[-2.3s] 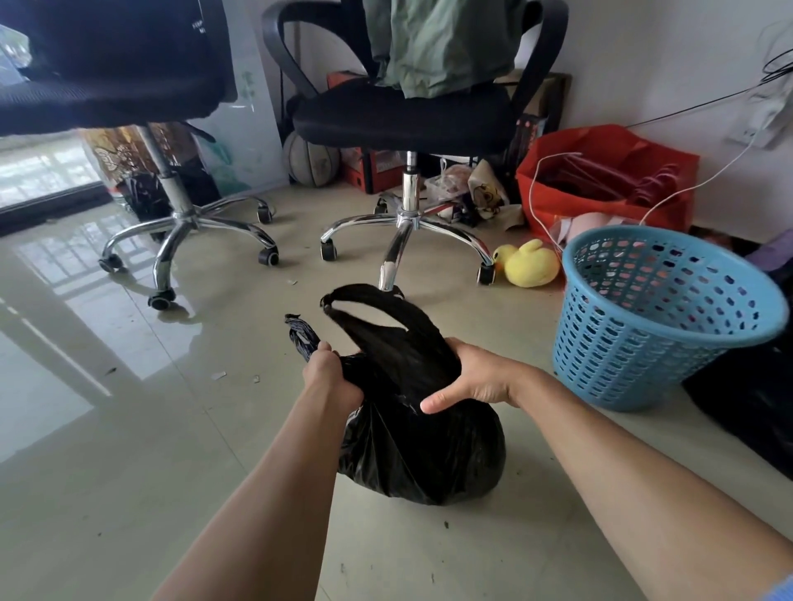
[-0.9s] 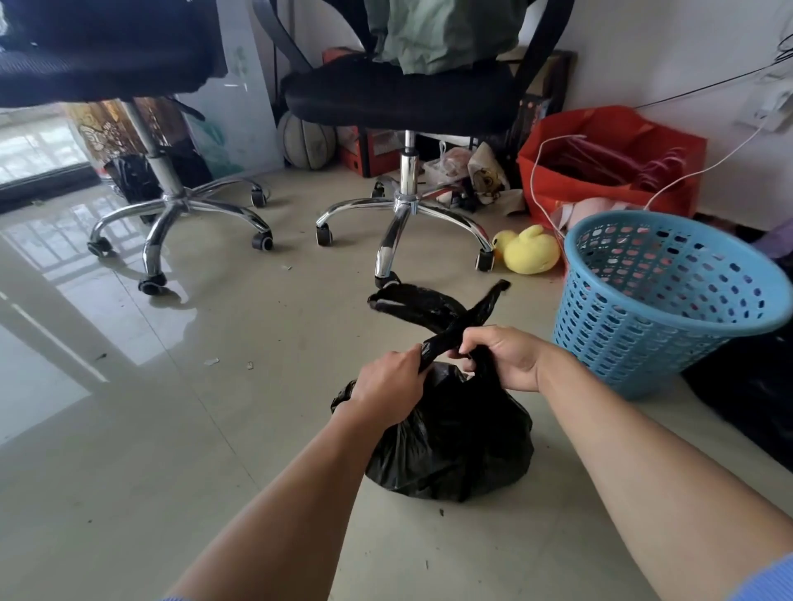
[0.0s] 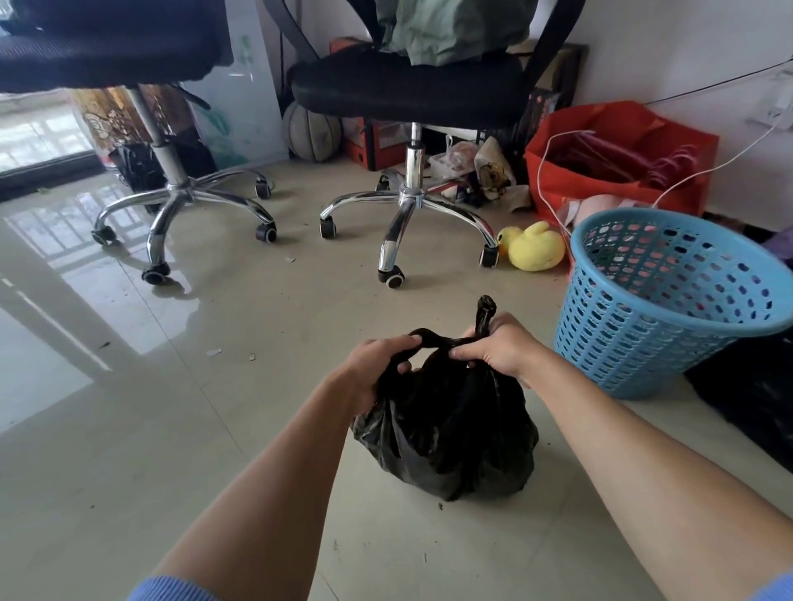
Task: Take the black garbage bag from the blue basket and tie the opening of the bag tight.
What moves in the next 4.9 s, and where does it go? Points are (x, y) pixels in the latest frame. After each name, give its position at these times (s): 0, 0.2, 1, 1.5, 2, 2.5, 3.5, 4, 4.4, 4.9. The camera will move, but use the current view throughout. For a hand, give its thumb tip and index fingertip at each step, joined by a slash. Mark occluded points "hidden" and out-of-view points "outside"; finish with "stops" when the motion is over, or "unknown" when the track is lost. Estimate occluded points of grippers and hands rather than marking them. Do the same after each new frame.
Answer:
black garbage bag: (446, 429) (450, 429) (443, 425) (438, 420) (433, 430) (427, 425) (422, 456) (425, 459) (423, 469) (423, 469)
left hand: (421, 343)/(425, 354) (438, 383)/(423, 374) (393, 315)/(396, 317) (382, 309)/(383, 292) (381, 369)/(355, 398) (346, 382)/(326, 391) (368, 375)/(361, 373) (374, 354)/(371, 361) (395, 305)/(400, 309) (343, 335)/(343, 333)
right hand: (452, 358)/(460, 358) (469, 341)/(475, 334) (452, 331)/(474, 337) (469, 307)/(455, 322) (583, 358)/(551, 360) (576, 370)/(577, 369) (449, 384)/(459, 385) (441, 370)/(459, 386) (408, 371)/(439, 401) (418, 357)/(424, 385)

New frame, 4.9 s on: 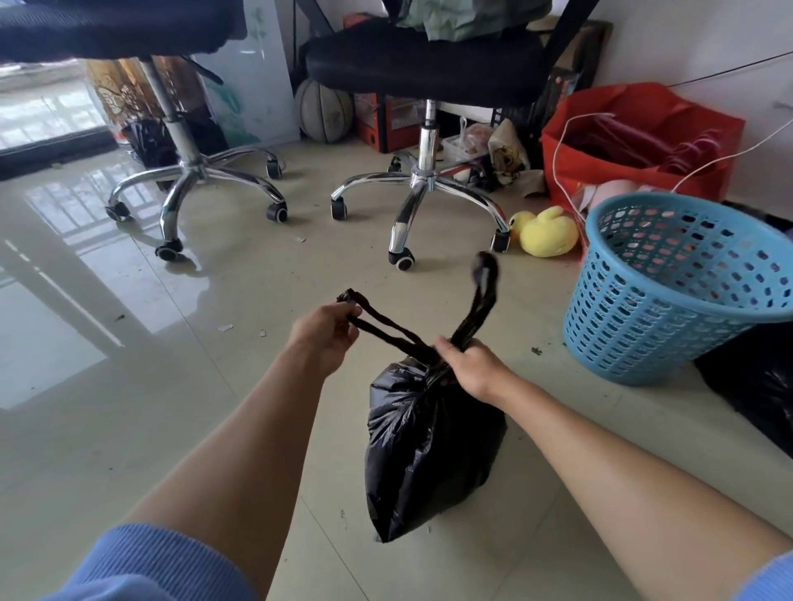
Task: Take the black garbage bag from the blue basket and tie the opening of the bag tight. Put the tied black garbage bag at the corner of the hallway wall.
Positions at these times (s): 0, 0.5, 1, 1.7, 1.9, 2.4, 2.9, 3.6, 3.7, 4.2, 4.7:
black garbage bag: (431, 442) (426, 428) (434, 427) (431, 457) (441, 470) (437, 451) (464, 453) (441, 441) (441, 438) (440, 435) (490, 462)
left hand: (355, 311)/(356, 308) (418, 374)/(417, 375) (436, 374)/(433, 374) (425, 350)/(419, 348) (473, 392)/(466, 375) (438, 362)/(448, 357) (448, 385)/(448, 383) (399, 368)/(400, 366) (407, 364)/(407, 361) (375, 382)/(380, 382) (350, 487)/(360, 495)
right hand: (429, 333)/(433, 363) (452, 323)/(440, 349) (473, 346)/(481, 347) (506, 320)/(498, 328) (518, 326)/(502, 327) (528, 327)/(513, 321) (527, 319)/(512, 315) (557, 326)/(548, 315) (512, 307)/(509, 307) (444, 383)/(451, 392) (520, 444)/(571, 466)

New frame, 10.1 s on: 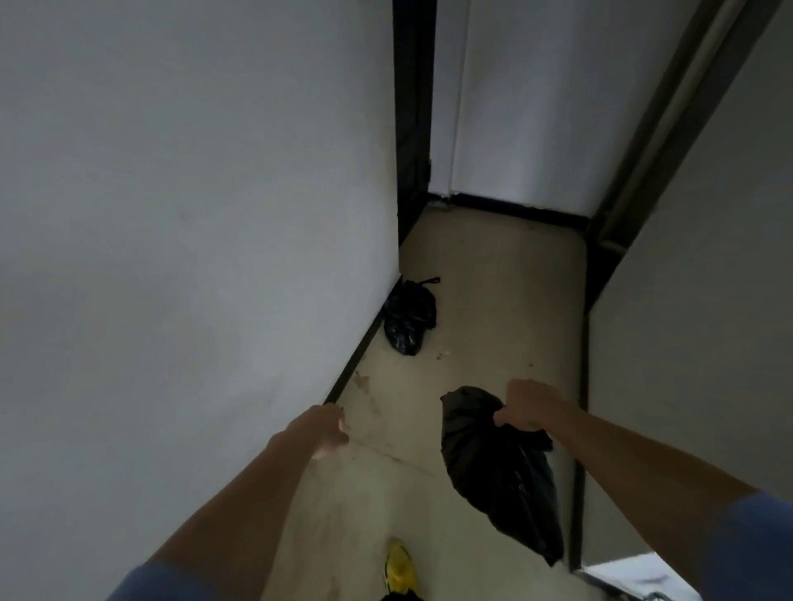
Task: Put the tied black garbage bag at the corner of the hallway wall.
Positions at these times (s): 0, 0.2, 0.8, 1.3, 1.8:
black garbage bag: (501, 471) (464, 381) (405, 283) (384, 318) (383, 344)
left hand: (346, 438)/(342, 436) (345, 349)/(343, 349) (362, 281)/(359, 286) (365, 321)/(366, 325) (366, 351)/(367, 354)
right hand: (491, 420)/(512, 404) (460, 345)/(480, 339) (408, 279)/(418, 276) (385, 316)/(392, 318) (384, 343)/(391, 344)

